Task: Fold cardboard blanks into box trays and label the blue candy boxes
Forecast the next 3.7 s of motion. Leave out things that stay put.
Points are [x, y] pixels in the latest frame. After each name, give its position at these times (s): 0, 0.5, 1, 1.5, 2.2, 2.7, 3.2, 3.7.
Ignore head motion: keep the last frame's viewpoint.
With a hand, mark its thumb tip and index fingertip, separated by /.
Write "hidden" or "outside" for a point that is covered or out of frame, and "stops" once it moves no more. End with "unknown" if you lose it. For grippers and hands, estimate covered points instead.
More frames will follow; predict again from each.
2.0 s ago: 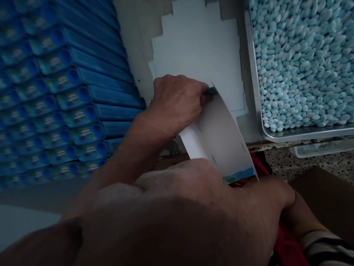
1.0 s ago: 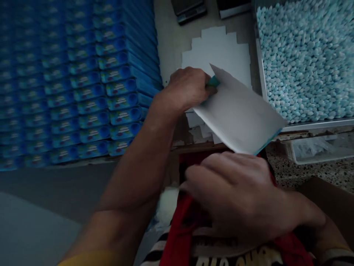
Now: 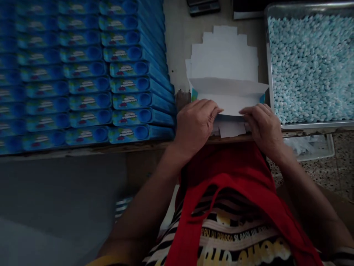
blue and white cardboard tray blank: [229, 98] [228, 105] [227, 107] [232, 108] [238, 115] [222, 106] [225, 101] [223, 105]
left hand: [219, 109]/[219, 116] [220, 112]/[218, 114] [226, 123]/[219, 119] [230, 126]/[220, 121] [208, 113]/[217, 120] unknown
right hand: [245, 116]/[240, 116] [236, 126]/[236, 122] [233, 123]/[236, 120] [233, 122]/[240, 126] [262, 141]/[241, 125] [242, 121]/[233, 122] [232, 115]/[229, 116] [234, 121]/[231, 115]

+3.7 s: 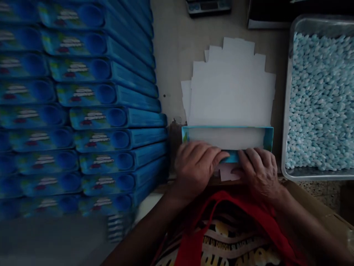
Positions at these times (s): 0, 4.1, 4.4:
blue and white cardboard tray blank: [227, 142] [240, 141] [223, 162]
left hand: [224, 155]/[219, 155] [227, 155]/[226, 148] [224, 156]/[225, 156]

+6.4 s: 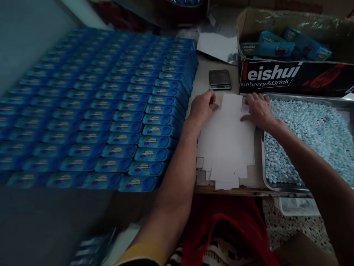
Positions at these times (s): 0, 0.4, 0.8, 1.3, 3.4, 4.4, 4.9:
blue and white cardboard tray blank: [228, 140] [256, 134] [215, 204] [224, 173] [218, 148] [221, 173] [222, 172]
left hand: [216, 109]/[215, 101] [219, 85]/[200, 53] [176, 175]/[192, 126] [220, 130]/[216, 135] [215, 145]/[214, 135] [215, 139]/[216, 133] [215, 138]/[217, 130]
right hand: [240, 116]/[245, 102] [294, 123]/[292, 106] [251, 163]/[250, 141] [233, 140]/[231, 137] [225, 137]/[224, 137] [229, 134]/[225, 131] [224, 136]/[225, 131]

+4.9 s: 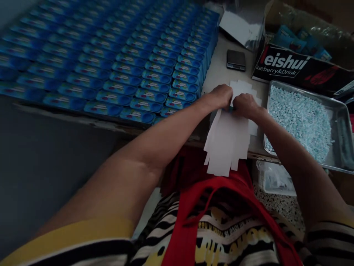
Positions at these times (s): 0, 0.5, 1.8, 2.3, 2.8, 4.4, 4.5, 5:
blue and white cardboard tray blank: [228, 139] [227, 139] [229, 136] [231, 144] [232, 142] [229, 147] [229, 150] [227, 147]
left hand: [227, 110]/[229, 105] [227, 104]/[230, 101] [217, 122]/[221, 115] [228, 128]/[231, 119] [232, 118]/[230, 117] unknown
right hand: [234, 110]/[235, 107] [230, 110]/[231, 110] [245, 124]/[243, 115] [246, 124]/[241, 124] [243, 127]/[244, 115] [228, 124]/[226, 126] [227, 124]/[225, 126] [219, 119]/[222, 120]

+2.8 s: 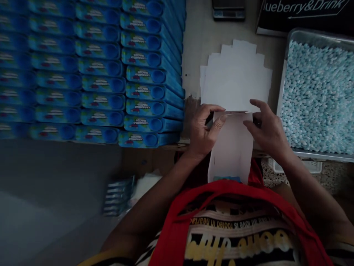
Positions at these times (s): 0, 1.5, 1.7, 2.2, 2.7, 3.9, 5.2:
blue and white cardboard tray blank: [231, 146] [229, 147] [230, 149] [228, 145] [238, 140] [222, 114] [227, 150]
right hand: [246, 122]/[247, 102] [226, 116]/[224, 118] [224, 116]/[223, 119] [213, 111]/[218, 111] [195, 88]/[218, 94] [228, 132]/[229, 128] [276, 147]/[253, 144]

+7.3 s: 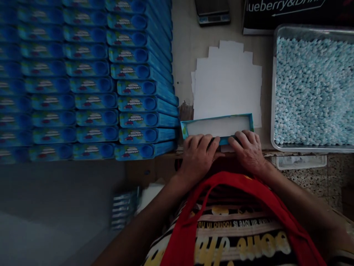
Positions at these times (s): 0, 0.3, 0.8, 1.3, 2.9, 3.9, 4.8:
blue and white cardboard tray blank: [228, 85] [228, 85] [228, 85] [228, 85] [231, 147] [232, 143] [230, 142]
left hand: [222, 148]/[219, 139] [223, 146]/[215, 144] [211, 153]/[210, 148] [219, 71]/[211, 48] [215, 117]/[219, 108] [215, 109]/[217, 104] [209, 103]/[214, 102]
right hand: [232, 145]/[227, 140] [228, 145]/[231, 144] [242, 140]/[238, 141] outside/[285, 18] [243, 115]/[237, 120] [240, 108]/[232, 95] [216, 111]/[216, 107]

